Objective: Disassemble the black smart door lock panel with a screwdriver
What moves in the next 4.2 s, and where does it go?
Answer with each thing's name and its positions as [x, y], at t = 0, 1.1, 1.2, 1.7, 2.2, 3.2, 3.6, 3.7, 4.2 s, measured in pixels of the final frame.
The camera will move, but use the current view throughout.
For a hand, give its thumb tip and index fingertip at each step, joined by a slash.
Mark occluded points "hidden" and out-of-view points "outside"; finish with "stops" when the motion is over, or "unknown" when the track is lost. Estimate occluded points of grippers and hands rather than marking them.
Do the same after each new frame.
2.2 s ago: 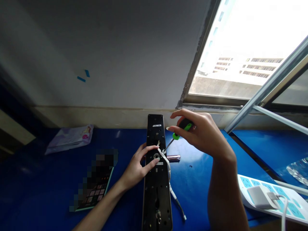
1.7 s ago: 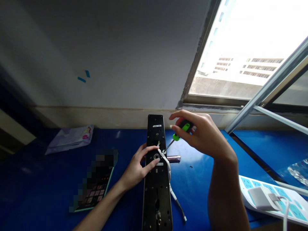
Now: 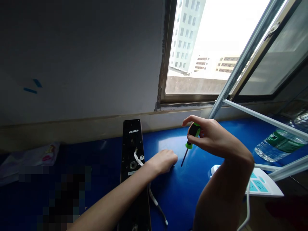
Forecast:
green and black screwdriver: [191, 140] [123, 150] [121, 152] [119, 154] [119, 154] [115, 160] [117, 160] [118, 159] [115, 161]
left hand: [168, 163]/[173, 170] [127, 178]/[131, 162] [128, 178]/[131, 165] [128, 178]/[131, 166] [128, 177]/[130, 167] [128, 179]/[131, 161] stops
right hand: [188, 138]/[182, 130] [120, 152]/[115, 144] [117, 154]/[113, 146] [107, 157]/[115, 147] [108, 156]/[111, 152] [109, 159]/[90, 154] [99, 156]/[96, 157] [101, 156]/[96, 156] [106, 157]/[85, 153]

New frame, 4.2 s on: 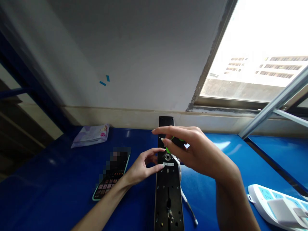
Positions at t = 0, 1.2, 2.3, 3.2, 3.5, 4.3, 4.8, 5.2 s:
green and black screwdriver: [173, 145] [174, 142] [178, 138] [177, 142] [178, 141] [176, 140] [173, 139] [174, 141]
right hand: [165, 140]/[151, 133] [161, 136]/[159, 134] [163, 140]/[161, 132] [162, 139]/[164, 140] [175, 140]/[160, 128] [167, 141]/[159, 124] [167, 144]/[158, 128] [170, 142]/[160, 127]

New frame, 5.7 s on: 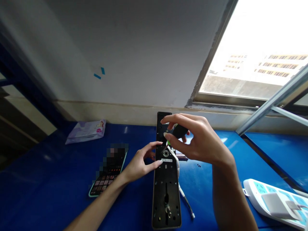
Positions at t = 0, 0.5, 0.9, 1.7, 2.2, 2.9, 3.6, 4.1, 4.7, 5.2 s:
green and black screwdriver: [173, 137] [175, 136] [175, 136] [175, 137] [174, 136] [187, 131] [229, 138] [236, 138] stops
small black screw: hidden hidden hidden hidden hidden [165, 148] [197, 158] hidden hidden hidden
left hand: [162, 162]/[162, 145] [162, 162]/[162, 145] [162, 162]/[162, 145] [162, 162]/[162, 145] [162, 162]/[162, 145] [161, 156]/[162, 148] [193, 158]/[195, 163] [193, 154]/[198, 159] [195, 158]/[197, 164] [195, 150]/[199, 151]
right hand: [166, 138]/[159, 126] [161, 138]/[160, 128] [166, 133]/[161, 126] [166, 136]/[161, 130] [169, 140]/[163, 127] [189, 132]/[182, 121] [227, 136]/[217, 126] [235, 136]/[228, 126] [237, 137]/[228, 126] [233, 137]/[227, 127]

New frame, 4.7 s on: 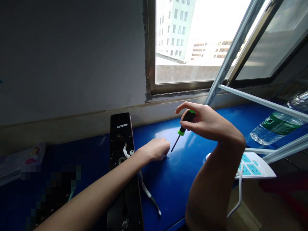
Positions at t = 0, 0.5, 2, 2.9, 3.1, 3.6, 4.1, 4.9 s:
green and black screwdriver: [184, 127] [177, 129] [107, 165] [126, 157] [128, 154] [124, 152] [121, 153] [121, 151]
left hand: [161, 154]/[164, 158] [153, 148]/[159, 147] [132, 184]/[125, 152] [134, 171]/[130, 148] [133, 170]/[128, 147] [131, 170]/[126, 149] stops
right hand: [182, 125]/[175, 116] [172, 128]/[169, 118] [73, 169]/[107, 169] [121, 155]/[102, 155] [121, 150]/[107, 145] [125, 151]/[101, 142] [119, 150]/[101, 142] [112, 152]/[109, 147]

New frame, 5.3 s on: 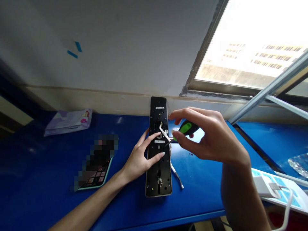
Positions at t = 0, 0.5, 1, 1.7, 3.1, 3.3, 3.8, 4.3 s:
green and black screwdriver: [180, 133] [180, 134] [181, 133] [181, 134] [181, 132] [180, 132] [190, 126] [189, 130]
small black screw: hidden hidden hidden hidden hidden hidden [168, 145] [163, 149]
left hand: [162, 153]/[160, 134] [162, 153]/[159, 134] [161, 153]/[159, 133] [161, 153]/[159, 134] [161, 153]/[160, 134] [161, 153]/[159, 133] [161, 153]/[157, 135] [158, 151]/[160, 150]
right hand: [176, 134]/[167, 124] [178, 136]/[165, 125] [177, 135]/[164, 121] [179, 135]/[165, 121] [176, 131]/[168, 123] [175, 134]/[167, 122] [190, 127]/[181, 115] [189, 130]/[181, 120]

